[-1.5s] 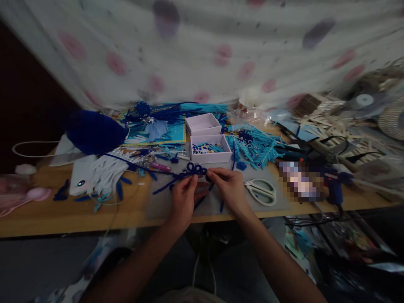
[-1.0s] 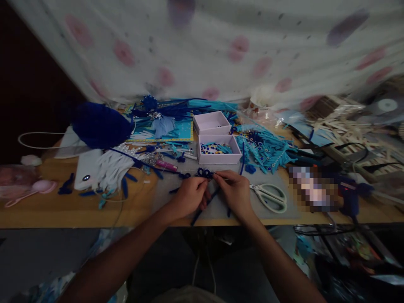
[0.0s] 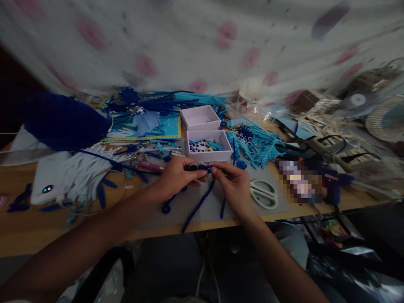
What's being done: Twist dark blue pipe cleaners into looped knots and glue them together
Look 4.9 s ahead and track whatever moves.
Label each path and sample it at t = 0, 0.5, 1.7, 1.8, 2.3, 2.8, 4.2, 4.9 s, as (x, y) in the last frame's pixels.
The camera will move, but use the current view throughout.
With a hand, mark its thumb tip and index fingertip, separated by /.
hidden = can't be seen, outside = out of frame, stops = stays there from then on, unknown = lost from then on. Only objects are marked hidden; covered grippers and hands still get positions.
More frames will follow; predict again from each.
left hand: (211, 173)/(208, 173) (213, 172)/(209, 171) (212, 171)/(207, 163) (212, 170)/(207, 163) (212, 174)/(208, 171) (212, 174)/(209, 170) (214, 170)/(208, 168) (215, 171)/(209, 166)

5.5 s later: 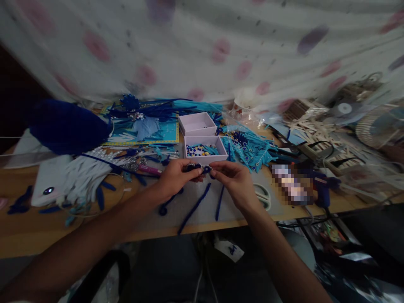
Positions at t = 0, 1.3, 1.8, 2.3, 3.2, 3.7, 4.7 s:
right hand: (208, 173)/(209, 165) (207, 174)/(205, 159) (208, 178)/(204, 174) (206, 177)/(205, 178) (206, 178)/(204, 181) (205, 183)/(209, 168) (206, 170)/(206, 174)

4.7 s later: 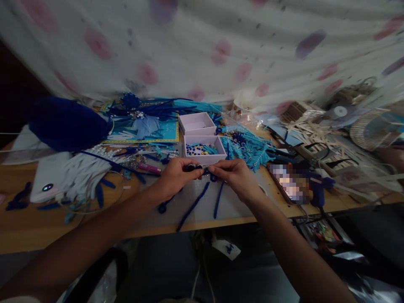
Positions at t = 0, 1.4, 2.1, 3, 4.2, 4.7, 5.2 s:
dark blue looped pipe cleaner with long stem: (197, 168) (201, 168) (200, 174) (200, 174) (202, 183) (199, 182) (197, 175)
left hand: (206, 171)/(204, 172) (205, 167)/(203, 168) (209, 169)/(204, 169) (208, 174)/(206, 169) (209, 173)/(205, 176) (204, 168)/(203, 173) (194, 168)/(197, 168)
right hand: (206, 168)/(206, 173) (211, 172)/(214, 165) (208, 178)/(206, 170) (208, 179)/(208, 169) (207, 172)/(207, 166) (205, 170)/(206, 165) (214, 173)/(216, 169)

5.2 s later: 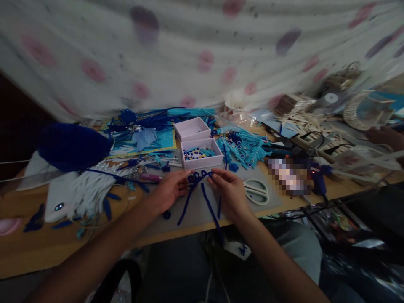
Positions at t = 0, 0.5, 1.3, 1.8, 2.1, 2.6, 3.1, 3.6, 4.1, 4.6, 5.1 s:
dark blue looped pipe cleaner with long stem: (196, 178) (196, 178) (194, 186) (194, 186) (194, 186) (194, 186) (199, 192) (159, 174) (160, 177) (197, 174) (200, 181)
straight dark blue pipe cleaner: (212, 212) (212, 212) (212, 212) (212, 212) (212, 212) (212, 212) (212, 215) (208, 203) (211, 198) (242, 211) (238, 216)
left hand: (192, 172)/(196, 172) (188, 198)/(185, 182) (137, 202)/(141, 198) (123, 202)/(124, 208) (126, 198)/(131, 195) (157, 195)/(163, 186) (178, 205)/(182, 205) (134, 197)/(133, 195) (137, 200)/(138, 198) (177, 175)/(178, 175) (169, 189)/(181, 189)
right hand: (211, 174)/(214, 170) (209, 173)/(209, 171) (220, 202)/(220, 198) (261, 197)/(261, 189) (235, 219)/(235, 225) (215, 223)/(213, 231) (212, 224)/(215, 232) (207, 209)/(212, 210) (211, 179)/(213, 187) (243, 194)/(241, 200) (234, 199)/(232, 206)

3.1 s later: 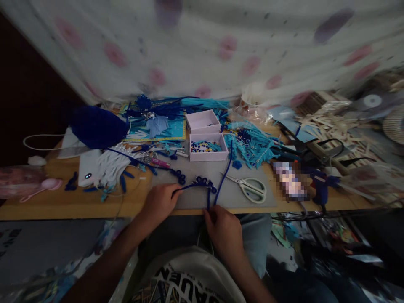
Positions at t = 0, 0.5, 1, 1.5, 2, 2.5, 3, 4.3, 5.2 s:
dark blue looped pipe cleaner with long stem: (200, 183) (167, 162) (168, 164) (201, 166) (205, 173) stops
straight dark blue pipe cleaner: (208, 204) (206, 193) (208, 190) (233, 205) (229, 208) (223, 218) (196, 202) (194, 184) (194, 184)
small dark blue looped pipe cleaner knot: (181, 177) (181, 177) (181, 177) (181, 177) (181, 177) (187, 181) (182, 182) (176, 178) (189, 184)
left hand: (181, 191)/(184, 190) (145, 178)/(145, 176) (147, 181)/(148, 179) (183, 164)/(184, 164) (175, 176)/(185, 177) (188, 184)/(189, 182) (186, 182)/(184, 178) (180, 179)/(178, 176) (194, 184)/(188, 177)
right hand: (207, 211)/(210, 217) (205, 197)/(209, 199) (212, 174)/(213, 181) (238, 191)/(236, 196) (229, 194)/(227, 200) (220, 200)/(219, 208) (198, 183)/(199, 189) (201, 185)/(198, 180) (196, 187)/(191, 183)

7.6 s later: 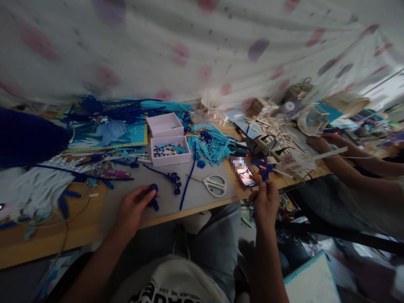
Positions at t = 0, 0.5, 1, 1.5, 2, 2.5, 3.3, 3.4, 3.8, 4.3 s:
straight dark blue pipe cleaner: (263, 178) (256, 165) (224, 196) (165, 215) (166, 216) (161, 216) (155, 220) (154, 220) (150, 216) (153, 216)
small dark blue looped pipe cleaner knot: (154, 195) (155, 197) (156, 193) (164, 202) (167, 203) (167, 201) (161, 204) (160, 205) (162, 202) (161, 202)
left hand: (157, 191)/(155, 188) (158, 191)/(155, 189) (160, 189)/(158, 185) (170, 202)/(172, 197) (173, 210)/(177, 200) (173, 208)/(176, 198) (166, 212)/(169, 204) (166, 211)/(169, 204) (164, 208)/(167, 197) (162, 206)/(167, 194)
right hand: (259, 180)/(254, 183) (252, 166)/(254, 172) (221, 187)/(220, 190) (176, 208)/(170, 213) (176, 209)/(176, 213) (175, 208)/(174, 210) (167, 214)/(167, 215) (166, 213)/(167, 213) (162, 208)/(163, 198) (163, 213)/(166, 201)

